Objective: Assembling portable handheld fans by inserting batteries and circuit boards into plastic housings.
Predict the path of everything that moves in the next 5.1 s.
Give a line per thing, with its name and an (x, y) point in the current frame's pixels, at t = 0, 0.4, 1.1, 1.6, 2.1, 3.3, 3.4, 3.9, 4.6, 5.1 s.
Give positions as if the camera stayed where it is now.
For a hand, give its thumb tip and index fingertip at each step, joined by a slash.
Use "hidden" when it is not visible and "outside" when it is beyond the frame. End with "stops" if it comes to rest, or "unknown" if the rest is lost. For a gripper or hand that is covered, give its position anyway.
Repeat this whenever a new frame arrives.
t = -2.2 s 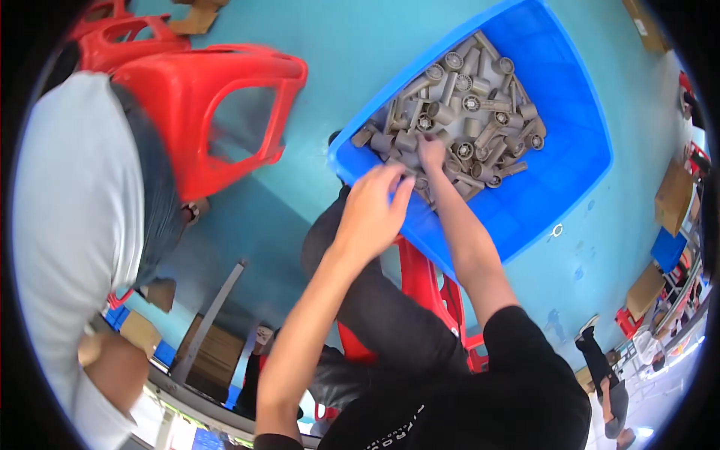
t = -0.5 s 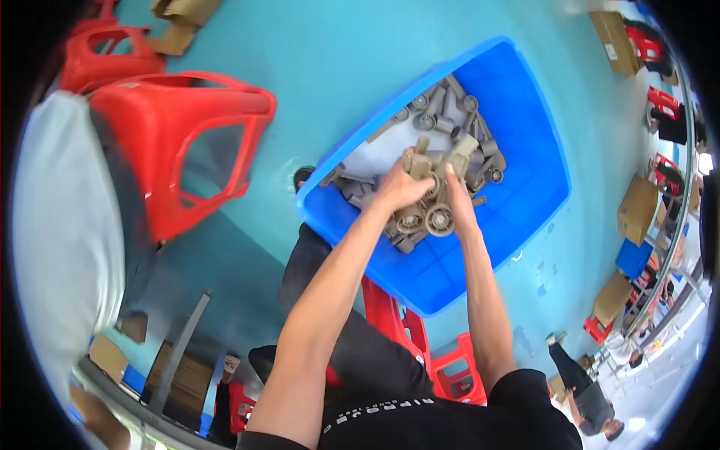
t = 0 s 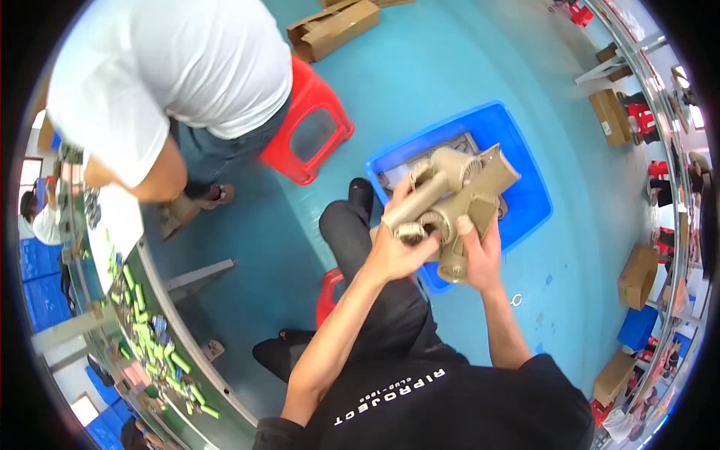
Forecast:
bunch of beige fan housings: (450, 205) (460, 214) (195, 429) outside hidden hidden hidden hidden hidden hidden
beige fan housing: hidden hidden hidden hidden (211, 406) (230, 449) stops
green battery with circuit board: hidden hidden hidden hidden hidden (172, 387) (175, 383) (186, 418) outside outside
left hand: (434, 236)/(431, 181) (453, 225)/(448, 181) (215, 441)/(182, 435) outside outside outside outside outside outside outside
right hand: (457, 214)/(470, 184) (475, 202)/(476, 184) (188, 427)/(174, 405) outside (217, 443)/(207, 424) (173, 392)/(170, 386) (177, 386)/(173, 385) (179, 410)/(170, 412) outside outside

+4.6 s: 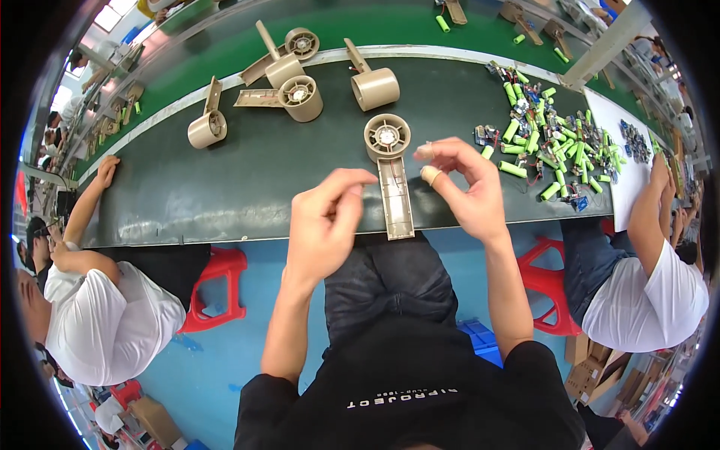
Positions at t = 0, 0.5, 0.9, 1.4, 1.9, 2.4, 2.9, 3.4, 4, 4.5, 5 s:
beige fan housing: (390, 163) (390, 163) (393, 154) (396, 157) (395, 162) (397, 162) (395, 185) (397, 178) (196, 173) (148, 179) (107, 214)
green battery with circuit board: (425, 152) (358, 182) (358, 213) (369, 209) (375, 207) (376, 205) (373, 209) (374, 208) (203, 238) (154, 218) hidden
green battery with circuit board: hidden hidden hidden hidden hidden hidden hidden hidden (485, 158) (476, 156) (502, 143)
left hand: (357, 189)/(369, 174) (385, 171)/(382, 174) (368, 178)/(376, 173) (377, 191)/(380, 161) (379, 192)/(387, 162) (378, 192)/(381, 162) (376, 189)/(380, 161) (378, 189)/(384, 164) (180, 202)/(173, 182) (137, 193)/(124, 183) (319, 71)/(357, 54)
right hand: (423, 179)/(417, 154) (399, 181)/(396, 166) (392, 173)/(389, 164) (395, 178)/(391, 175) (398, 173)/(390, 175) (395, 177)/(396, 169) (390, 177)/(392, 167) (395, 174)/(391, 165) (508, 157)/(510, 145) (489, 124)/(502, 117) (521, 125)/(506, 111)

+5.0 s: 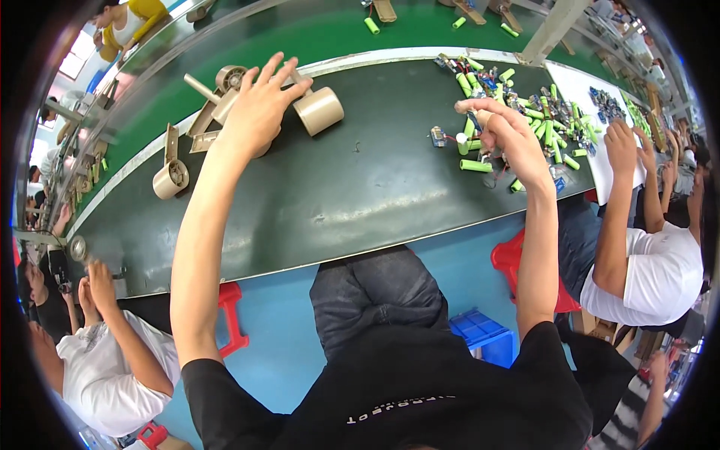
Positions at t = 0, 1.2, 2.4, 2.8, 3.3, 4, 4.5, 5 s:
beige fan housing: (316, 107) (316, 107) (356, 171) (352, 166) (346, 171) (127, 225) (115, 215) (86, 288)
beige fan housing: (222, 103) (222, 103) (222, 103) (222, 103) (222, 103) (222, 103) (213, 113) (250, 88)
beige fan housing: (171, 171) (171, 171) (171, 171) (171, 171) (171, 171) (171, 171) (171, 171) (183, 187)
green battery with circuit board: (462, 139) (311, 199) (340, 187) (348, 182) (340, 229) (171, 212) (147, 250) hidden
left hand: (265, 101)/(300, 76) (320, 214)/(317, 183) (344, 198)/(340, 171) (345, 196)/(347, 168) (349, 200)/(348, 175) (181, 217)/(169, 200) (132, 209)/(120, 201) (178, 161)/(178, 162)
right hand: (479, 117)/(462, 104) (363, 190)/(348, 167) (360, 183)/(361, 179) (360, 182)/(361, 175) (363, 182)/(359, 175) (393, 160)/(394, 135) (213, 101)/(218, 92) (270, 84)/(263, 86)

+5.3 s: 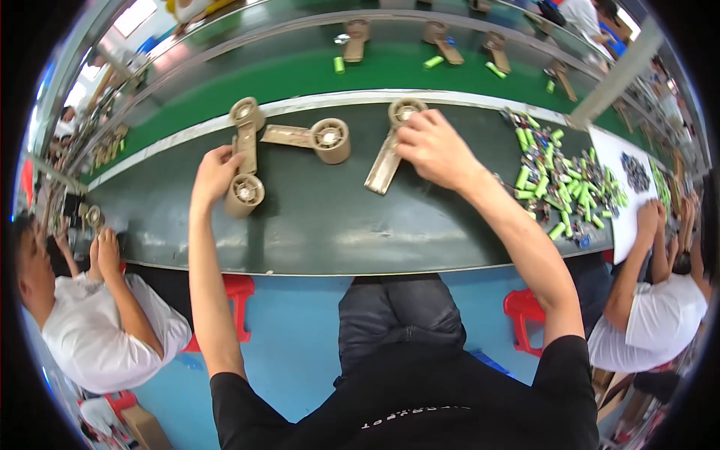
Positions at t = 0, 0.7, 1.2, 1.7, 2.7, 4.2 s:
beige fan housing: (396, 137) (413, 180) (431, 188) stops
green battery with circuit board: hidden (528, 133) (511, 173) (474, 183) (350, 205) (401, 206)
left hand: (242, 155)/(241, 151) (412, 174)/(412, 142) (476, 172)/(481, 136) (444, 154)/(442, 134) (408, 203)/(406, 194) (395, 199)/(399, 181)
right hand: (410, 153)/(407, 150) (524, 121)/(528, 114) (489, 159)/(482, 151) (455, 204)/(455, 176) (431, 187)/(430, 177) (413, 193)/(414, 187)

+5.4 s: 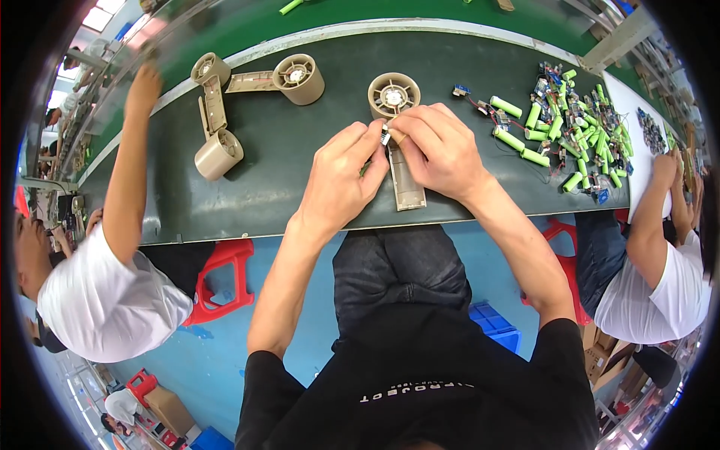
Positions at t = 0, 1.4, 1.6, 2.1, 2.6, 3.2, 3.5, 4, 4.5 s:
beige fan housing: (398, 126) (138, 163) stops
beige fan housing: (287, 80) (360, 107) (371, 106) (383, 108) (383, 108) (383, 108) (383, 108) (391, 113) (392, 121)
green battery with circuit board: (384, 137) (139, 203) stops
green battery with circuit board: (507, 138) (507, 138) (507, 138) (450, 131) (370, 149) (297, 135) (319, 131) (349, 127) (366, 129)
green battery with circuit board: (504, 107) (504, 107) (498, 116) (478, 148) (393, 158) (476, 104) (487, 123) stops
left hand: (379, 151)/(382, 125) (297, 146)/(266, 98) (393, 161)/(349, 92) (444, 138)/(439, 81) (373, 121)/(376, 92) (322, 134)/(328, 119) (380, 141)/(374, 125) (362, 131)/(362, 110) (364, 140)/(365, 116)
right hand: (398, 132)/(395, 123) (382, 104)/(348, 65) (443, 100)/(431, 59) (456, 114)/(464, 82) (420, 161)/(417, 151) (480, 104)/(484, 82) (402, 126)/(393, 113) (387, 126)/(384, 117) (387, 130)/(388, 121)

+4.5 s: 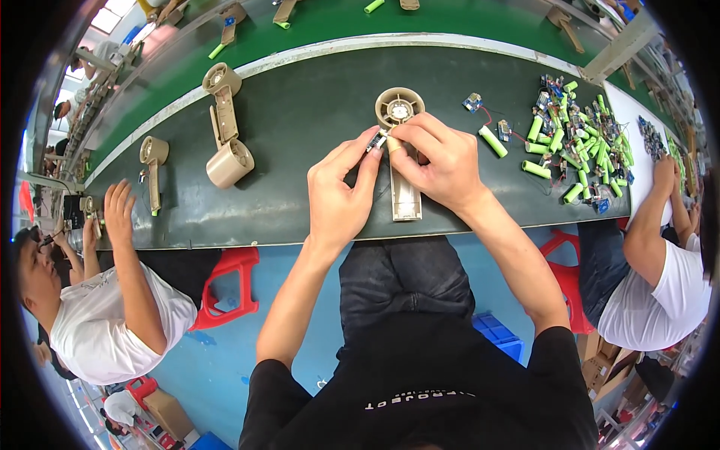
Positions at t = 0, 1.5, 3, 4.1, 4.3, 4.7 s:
beige fan housing: (402, 135) (203, 135) (155, 166) stops
beige fan housing: (228, 157) (228, 157) (346, 105) (387, 115) stops
beige fan housing: (222, 90) (222, 90) (242, 90) (260, 94) stops
green battery with circuit board: (376, 143) (180, 162) (152, 195) stops
green battery with circuit board: (491, 137) (491, 137) (491, 137) (358, 135) (357, 154) (355, 187)
left hand: (374, 153)/(375, 131) (203, 166)/(195, 142) (250, 111)/(249, 105) (374, 136)/(380, 106) (401, 145)/(396, 126) (374, 120)/(377, 129)
right hand: (395, 144)/(397, 135) (450, 110)/(447, 94) (368, 142)/(368, 131) (434, 125)/(427, 118) (425, 130)/(417, 120) (391, 133)/(388, 119)

